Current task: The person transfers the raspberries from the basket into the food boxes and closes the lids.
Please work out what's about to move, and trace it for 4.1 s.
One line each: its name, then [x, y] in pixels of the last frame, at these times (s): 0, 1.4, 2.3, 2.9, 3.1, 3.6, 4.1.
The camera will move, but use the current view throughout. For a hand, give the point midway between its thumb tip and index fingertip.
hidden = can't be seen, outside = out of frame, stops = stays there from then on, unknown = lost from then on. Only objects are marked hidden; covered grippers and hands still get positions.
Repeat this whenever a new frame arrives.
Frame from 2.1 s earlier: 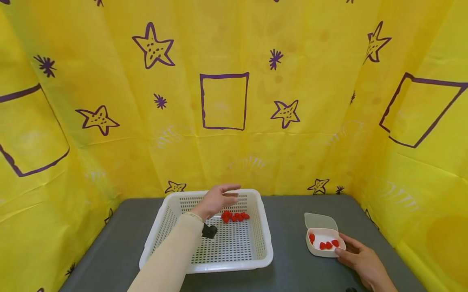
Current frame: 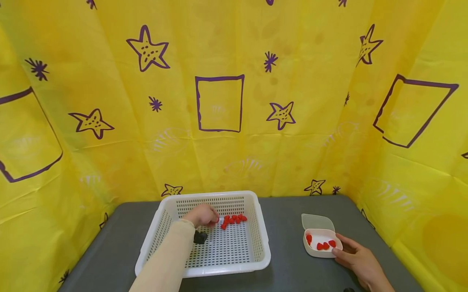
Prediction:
red raspberry: [216, 220] [306, 232] hidden hidden hidden hidden hidden
left hand: [214, 222] [306, 230] [310, 229] [269, 197] [243, 203] [221, 226] [217, 233]

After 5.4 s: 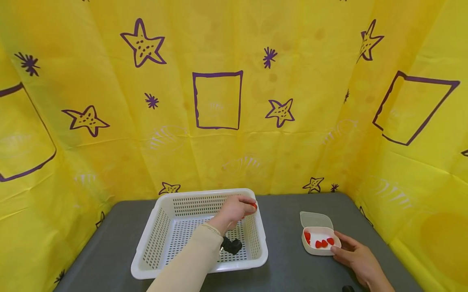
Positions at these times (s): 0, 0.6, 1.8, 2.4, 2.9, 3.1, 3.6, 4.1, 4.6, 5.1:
red raspberry: [254, 205] [294, 215] [325, 237] stops
red raspberry: hidden [227, 226] [227, 226] [227, 226] [227, 226] [223, 231] [225, 231] [231, 209] [239, 207] [270, 211]
left hand: [254, 208] [294, 216] [286, 192] [234, 217] [224, 224] [222, 229] [222, 234] [228, 211] [238, 206] [269, 211]

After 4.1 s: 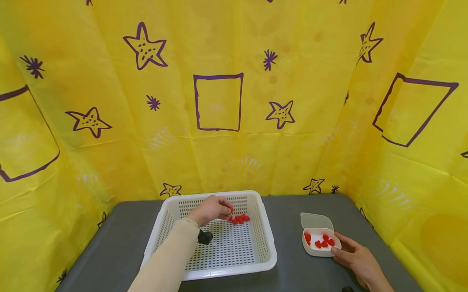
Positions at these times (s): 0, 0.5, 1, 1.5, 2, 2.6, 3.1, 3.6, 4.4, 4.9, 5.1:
red raspberry: [231, 209] [239, 207] [270, 211] [302, 215] [308, 224] [311, 249] stops
left hand: [229, 212] [239, 206] [269, 211] [301, 216] [307, 225] [303, 217] [236, 199] [230, 219] [229, 225] [217, 228] [211, 226]

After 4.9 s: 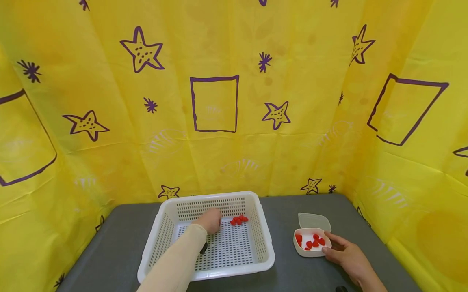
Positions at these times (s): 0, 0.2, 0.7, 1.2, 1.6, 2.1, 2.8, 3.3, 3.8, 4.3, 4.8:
white plastic basket: [208, 236] [208, 236] [198, 235] stops
red raspberry: hidden hidden hidden [240, 199] [292, 219] [304, 229] [306, 240] stops
red raspberry: [233, 223] [233, 223] [233, 223] [233, 223] [233, 223] [233, 223] [233, 223] [233, 223] [224, 226] [220, 227] [221, 217]
left hand: [215, 229] [209, 228] [190, 229] [239, 201] [291, 220] [304, 230] [268, 192] [225, 207] [221, 222] [217, 231] [220, 220]

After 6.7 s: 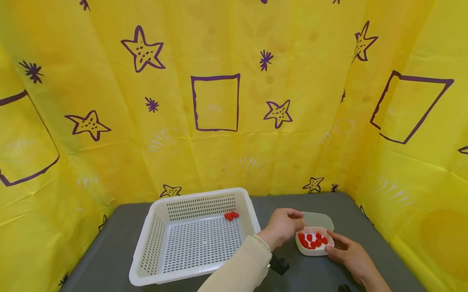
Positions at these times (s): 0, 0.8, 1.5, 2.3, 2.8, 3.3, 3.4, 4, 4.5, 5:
red raspberry: [227, 216] [227, 216] [223, 218] [221, 219] [246, 201] [291, 215] [299, 222] [307, 239] stops
left hand: [303, 220] [226, 207] [221, 217] [218, 222] [246, 202] [290, 216] [299, 222] [306, 228] [267, 193] [230, 221]

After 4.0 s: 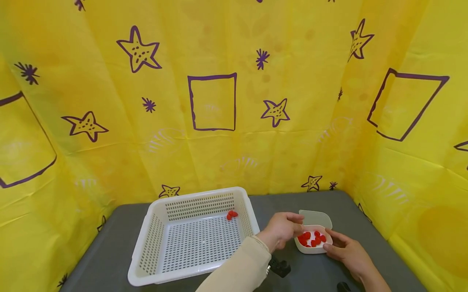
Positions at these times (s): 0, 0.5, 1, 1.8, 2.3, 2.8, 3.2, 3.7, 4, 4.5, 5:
red raspberry: [229, 217] [229, 217] [229, 217] [221, 230] [224, 208] [268, 203] [296, 219] [304, 238] stops
left hand: [304, 226] [265, 192] [228, 220] [218, 235] [224, 209] [267, 206] [296, 218] [303, 218] [282, 200] [232, 207] [226, 222]

